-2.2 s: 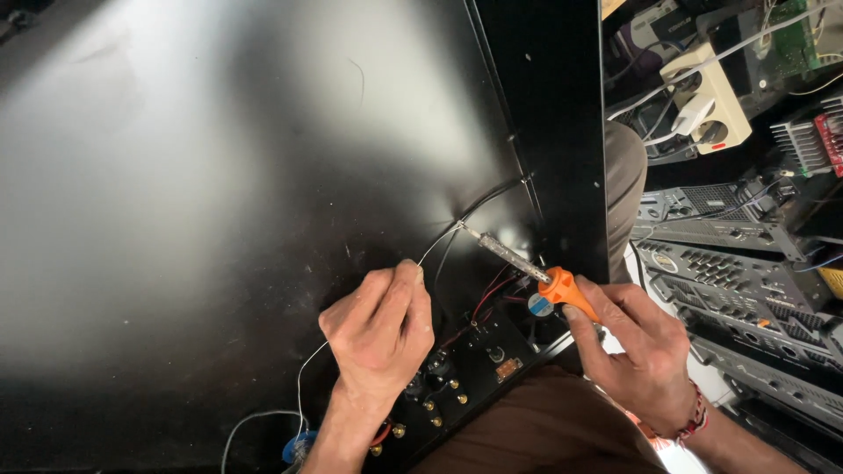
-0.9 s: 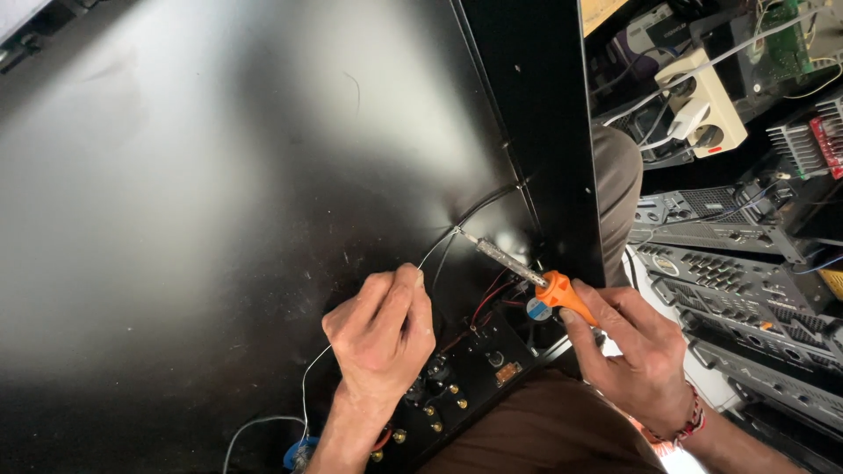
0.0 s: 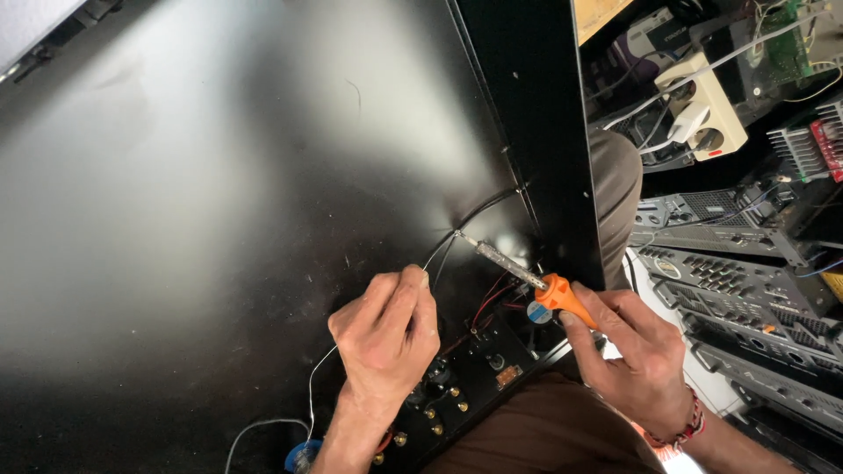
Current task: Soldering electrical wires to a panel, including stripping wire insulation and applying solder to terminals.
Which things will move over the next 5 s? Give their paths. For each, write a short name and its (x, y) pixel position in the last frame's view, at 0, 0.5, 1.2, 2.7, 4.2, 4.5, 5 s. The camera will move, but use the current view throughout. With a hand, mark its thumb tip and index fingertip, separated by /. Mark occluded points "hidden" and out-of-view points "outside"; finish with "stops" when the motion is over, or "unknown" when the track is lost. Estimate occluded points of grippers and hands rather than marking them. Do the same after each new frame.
silver solder wire: (335, 348) (340, 347) (342, 344) (352, 341) (365, 345) stops
left hand: (402, 272)/(421, 277) (410, 267)/(426, 277) (412, 266)/(427, 275) (420, 262)/(438, 269) (421, 262)/(436, 242) (424, 263)/(440, 241) (424, 259)/(446, 243)

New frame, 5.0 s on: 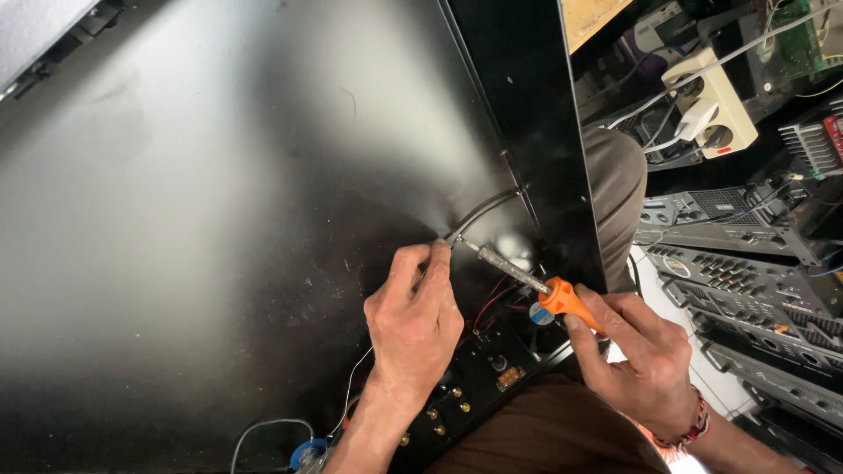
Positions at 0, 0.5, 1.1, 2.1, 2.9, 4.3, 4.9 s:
orange-handled soldering iron: (557, 295) (557, 295) (567, 299) (601, 308) (614, 308) (526, 335) (515, 355)
silver solder wire: (370, 349) (372, 351) (333, 323) (332, 405) hidden hidden hidden
short black wire: (476, 212) (476, 212) (476, 212) (468, 220) (293, 305) (347, 396) (364, 429)
left hand: (422, 262)/(444, 246) (428, 260)/(445, 242) (329, 332)/(331, 326) (457, 279)/(435, 279) (288, 413)/(278, 431) (304, 459)/(317, 441) (315, 430)/(320, 465)
right hand: (573, 316)/(582, 290) (571, 316)/(582, 290) (582, 318)/(592, 293) (610, 325)/(625, 304) (626, 336)/(636, 313) (535, 366)/(526, 341) (523, 379)/(513, 349)

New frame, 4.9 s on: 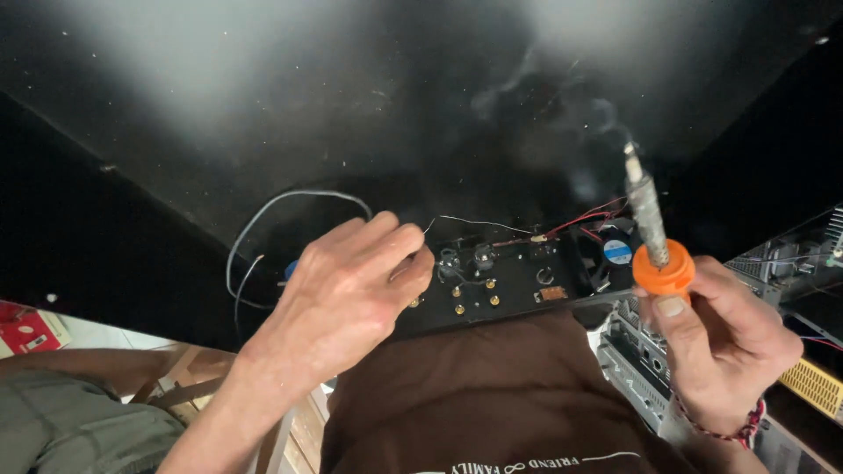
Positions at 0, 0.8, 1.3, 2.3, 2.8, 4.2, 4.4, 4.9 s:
orange-handled soldering iron: (663, 269) (588, 306) (588, 315) (559, 301) (563, 299) (552, 314) (559, 310) (550, 312)
short black wire: (450, 267) (455, 283) (449, 280) (442, 283) (427, 266) (444, 283) stops
left hand: (398, 242)/(396, 280) (416, 238)/(404, 274) (403, 250)/(422, 246) (400, 262)/(419, 251) (364, 261)/(404, 231) (392, 263)/(415, 247) (393, 254)/(408, 268) (399, 246)/(407, 275)
right hand: (660, 295)/(660, 263) (600, 328)/(610, 299) (606, 337)/(617, 309) (578, 321)/(586, 297) (578, 316)/(591, 292) (569, 333)/(573, 305) (583, 326)/(569, 314) (573, 328)/(567, 332)

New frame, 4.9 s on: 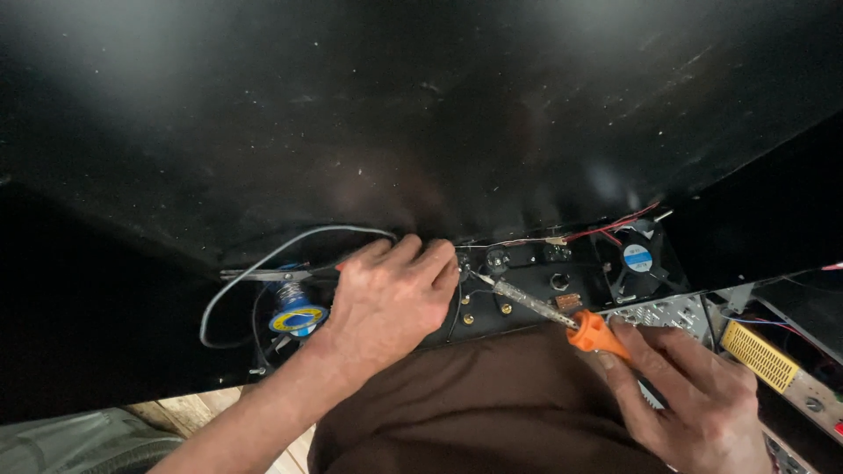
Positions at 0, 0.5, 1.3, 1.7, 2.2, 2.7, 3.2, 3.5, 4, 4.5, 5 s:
orange-handled soldering iron: (587, 332) (581, 351) (584, 341) (578, 345) (572, 347) (583, 349) (570, 348) (566, 346) (558, 344) stops
short black wire: (460, 296) (458, 299) hidden hidden hidden hidden hidden hidden (443, 326) stops
left hand: (417, 254)/(426, 289) (413, 256)/(425, 288) (431, 278)/(436, 296) (419, 266)/(441, 286) (421, 263)/(435, 282) (425, 257)/(434, 283) (423, 254)/(433, 286) (431, 256)/(434, 283) (424, 254)/(432, 282) (428, 252)/(432, 283) (433, 252)/(434, 278)
right hand: (613, 350)/(610, 358) (614, 386)/(611, 357) (620, 367)/(608, 347) (614, 368)/(606, 345) (605, 372)/(601, 341) (624, 369)/(612, 369) (594, 372)/(599, 342) (593, 369)/(594, 339) (584, 364)/(583, 335) (579, 370)/(579, 335) (580, 381)/(577, 335)

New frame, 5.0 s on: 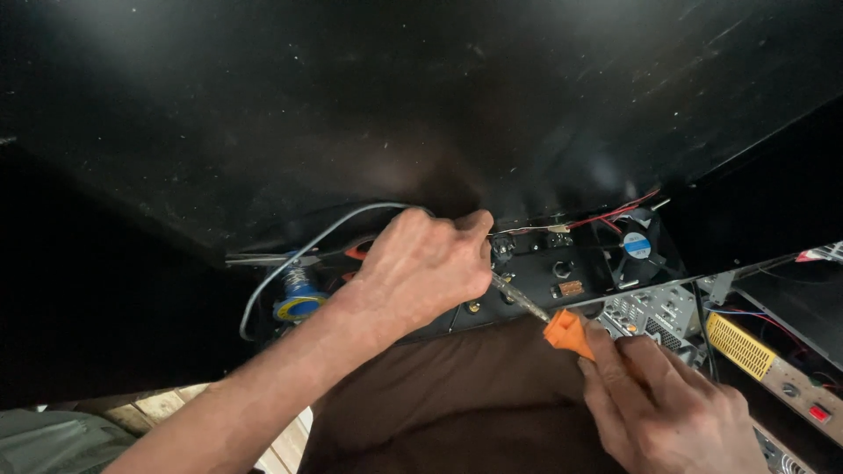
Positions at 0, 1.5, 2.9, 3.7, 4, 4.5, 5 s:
orange-handled soldering iron: (564, 329) (563, 323) (539, 350) stops
left hand: (443, 240)/(445, 267) (444, 240)/(445, 260) (438, 246)/(449, 262) (441, 243)/(450, 266) (432, 246)/(447, 267) (431, 250)/(450, 265) (416, 255)/(449, 270)
right hand: (592, 365)/(590, 319) (623, 386)/(595, 314) (560, 381)/(578, 346) (548, 389)/(569, 352) (549, 388)/(569, 351) (550, 387)/(570, 351) (571, 394)/(573, 351)

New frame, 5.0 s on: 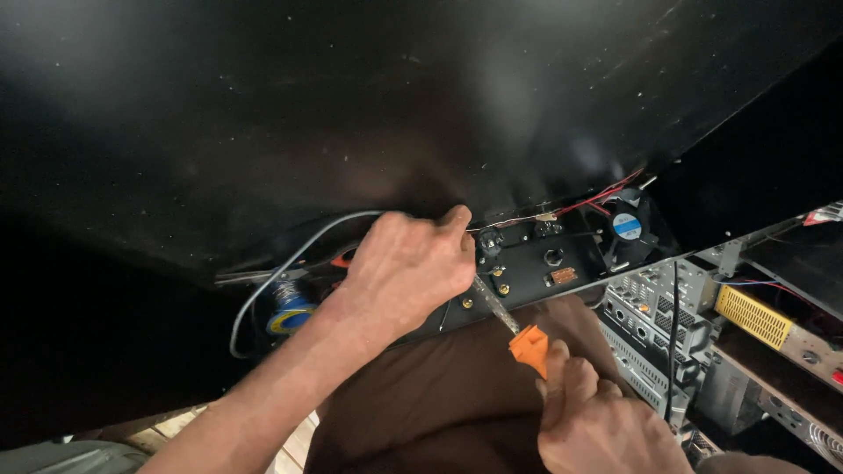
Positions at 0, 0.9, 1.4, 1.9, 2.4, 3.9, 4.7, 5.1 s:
short black wire: (445, 313) (444, 312) (450, 303) (452, 300) (455, 292) stops
scissors with orange and black handles: (312, 276) (312, 276) (312, 276) (312, 276) (312, 276) (200, 414) (431, 244) (436, 243)
left hand: (402, 259)/(434, 270) (401, 256)/(433, 265) (414, 263)/(429, 268) (406, 279)/(438, 234) (275, 402)/(303, 380) (259, 362)/(266, 319) (459, 239)/(437, 229) (465, 237)/(437, 229)
right hand: (569, 383)/(567, 340) (543, 379)/(562, 343) (561, 373)/(565, 343) (566, 385)/(566, 341) (567, 384)/(572, 329) stops

